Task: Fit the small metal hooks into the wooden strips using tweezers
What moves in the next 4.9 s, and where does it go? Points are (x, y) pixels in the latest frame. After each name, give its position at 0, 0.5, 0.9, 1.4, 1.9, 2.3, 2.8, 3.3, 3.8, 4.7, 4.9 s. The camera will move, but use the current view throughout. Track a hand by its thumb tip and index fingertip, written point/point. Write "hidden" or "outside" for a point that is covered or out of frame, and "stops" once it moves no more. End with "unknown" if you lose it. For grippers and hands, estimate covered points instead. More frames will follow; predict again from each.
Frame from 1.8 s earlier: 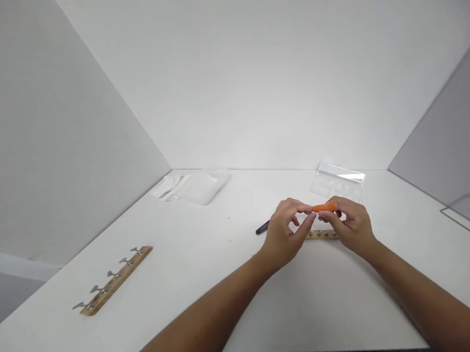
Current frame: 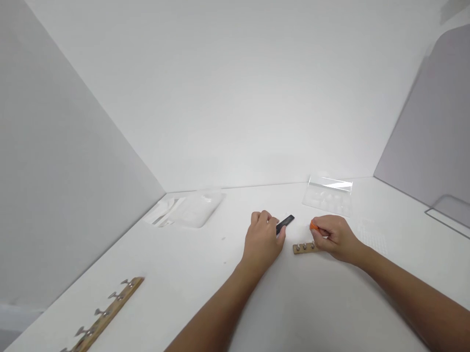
black nail file: (274, 232) (273, 229) (292, 225) (296, 229) (294, 226) (294, 224) (295, 222) (296, 221) (276, 220) (256, 229) (256, 229)
small clear nail tip: (311, 229) (309, 223) (309, 216) (307, 219) (304, 214) (305, 211) (305, 211) (306, 208) (311, 211) (298, 228) (297, 230)
left hand: (281, 227)/(280, 226) (278, 229)/(275, 229) (291, 224)/(295, 224) (296, 227)/(301, 232) (293, 226)/(296, 235) (292, 225)/(296, 235) (291, 223)/(295, 231) (292, 224)/(296, 230) (274, 221)/(278, 224) (302, 222)/(301, 231) (301, 223)/(299, 235)
right hand: (314, 231)/(328, 237) (311, 222)/(322, 232) (311, 220)/(322, 230) (312, 219)/(320, 232) (311, 218)/(317, 229) (310, 216)/(317, 227) (309, 216)/(317, 226) (308, 214)/(317, 224) (315, 211)/(322, 224) (309, 222)/(310, 232) (300, 230)/(303, 224)

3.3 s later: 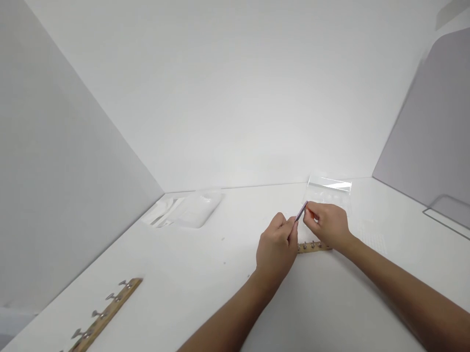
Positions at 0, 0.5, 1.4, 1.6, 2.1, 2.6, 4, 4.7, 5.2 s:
black nail file: (295, 221) (275, 221) (255, 230) stops
small clear nail tip: (305, 208) (310, 212) (297, 228) (296, 231) (299, 232) (290, 234) (300, 244) (300, 244) (298, 239)
left hand: (291, 224)/(296, 231) (273, 221)/(277, 224) (301, 222)/(300, 232) (300, 223)/(298, 236) (304, 229)/(296, 241) (287, 234)/(289, 236) (302, 246)/(304, 250) (300, 245)/(304, 249) (295, 240)/(299, 240)
right hand: (308, 214)/(316, 225) (314, 211)/(321, 225) (308, 222)/(309, 232) (299, 230)/(303, 224) (299, 238)/(298, 223) (296, 246)/(296, 229) (298, 256)/(297, 239) (311, 228)/(308, 223) (312, 222)/(310, 218)

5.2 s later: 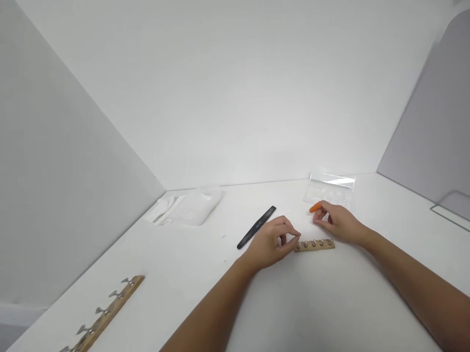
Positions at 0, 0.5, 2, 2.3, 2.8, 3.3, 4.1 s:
black nail file: (257, 227) (257, 227) (257, 227) (257, 227) (259, 225) (281, 213) (296, 227)
small clear nail tip: (300, 237) (308, 229) (305, 232) (308, 224) (318, 210) (316, 212) (307, 218)
left hand: (296, 238)/(301, 238) (308, 232)/(312, 228) (311, 231)/(301, 236) (296, 221)/(294, 228) (263, 223)/(260, 228) (280, 216)/(281, 218) (296, 226)/(299, 229)
right hand: (315, 219)/(312, 215) (306, 228)/(310, 228) (310, 235)/(310, 236) (313, 223)/(312, 227) (320, 209)/(323, 217) (318, 212)/(324, 221) (312, 214)/(317, 223)

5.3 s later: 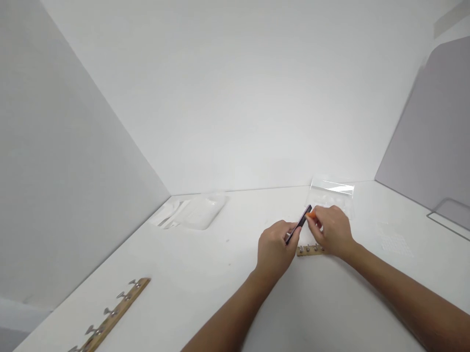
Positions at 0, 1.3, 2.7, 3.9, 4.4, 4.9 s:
black nail file: (297, 228) (267, 229) stops
small clear nail tip: (307, 217) (307, 229) (294, 232) (308, 245) stops
left hand: (296, 228)/(299, 231) (307, 227)/(309, 228) (293, 232)/(291, 236) (305, 245)/(309, 247) (305, 247)/(311, 248) (308, 246)/(309, 254)
right hand: (309, 217)/(315, 226) (313, 226)/(317, 237) (306, 248)/(311, 230) (307, 252)/(305, 227) (309, 226)/(308, 215) (311, 219)/(309, 211)

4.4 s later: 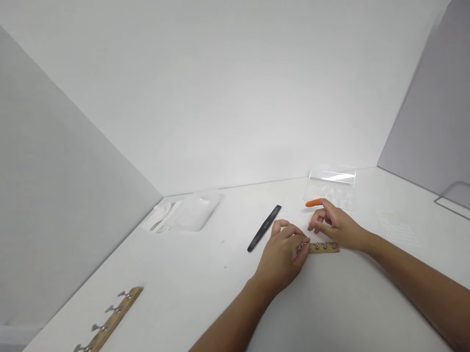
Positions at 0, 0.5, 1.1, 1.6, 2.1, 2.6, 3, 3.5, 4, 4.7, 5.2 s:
black nail file: (264, 228) (264, 228) (264, 228) (264, 228) (264, 228) (264, 228) (264, 228) (264, 228) (264, 228) (264, 223) (298, 231)
small clear nail tip: (309, 242) (311, 244) (310, 243) (298, 229) (287, 223) (308, 226) (307, 227) (306, 229) (314, 227) (315, 224) (317, 213)
left hand: (306, 244)/(312, 245) (309, 243)/(310, 252) (308, 241)/(311, 249) (296, 229)/(296, 238) (285, 224)/(285, 230) (306, 234)/(310, 227) (301, 230)/(310, 230) (305, 230)/(310, 231) (286, 223)/(287, 221) (267, 221)/(268, 220) (299, 230)/(301, 230)
right hand: (308, 222)/(307, 210) (310, 215)/(309, 205) (317, 210)/(315, 206) (310, 226)/(306, 222) (305, 234)/(303, 229) (306, 228)/(310, 216) (305, 222)/(307, 219) (309, 228)/(312, 238) (317, 231)/(333, 231) (319, 229)/(330, 229) (321, 218)/(332, 227)

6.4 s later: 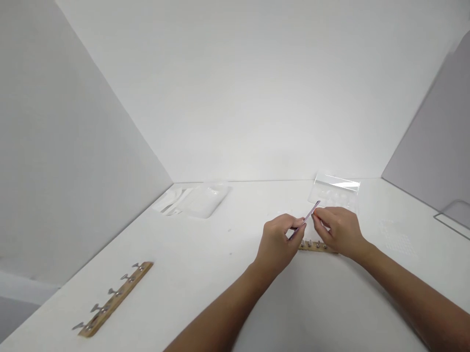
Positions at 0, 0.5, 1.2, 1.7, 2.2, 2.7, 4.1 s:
black nail file: (303, 222) (301, 223) (301, 222) (299, 221) (299, 218) (277, 218) (279, 222)
small clear nail tip: (313, 214) (308, 217) (307, 219) (303, 221) (308, 217) (311, 221) (313, 230)
left hand: (303, 225)/(307, 230) (301, 224)/(304, 230) (301, 223)/(303, 228) (301, 222)/(304, 226) (299, 221)/(297, 223) (278, 217)/(284, 215) (313, 222)/(295, 214)
right hand: (317, 214)/(325, 229) (313, 215)/(323, 227) (311, 215)/(324, 227) (308, 217)/(319, 228) (310, 216)/(322, 229) (316, 219)/(326, 234) (312, 228)/(319, 216)

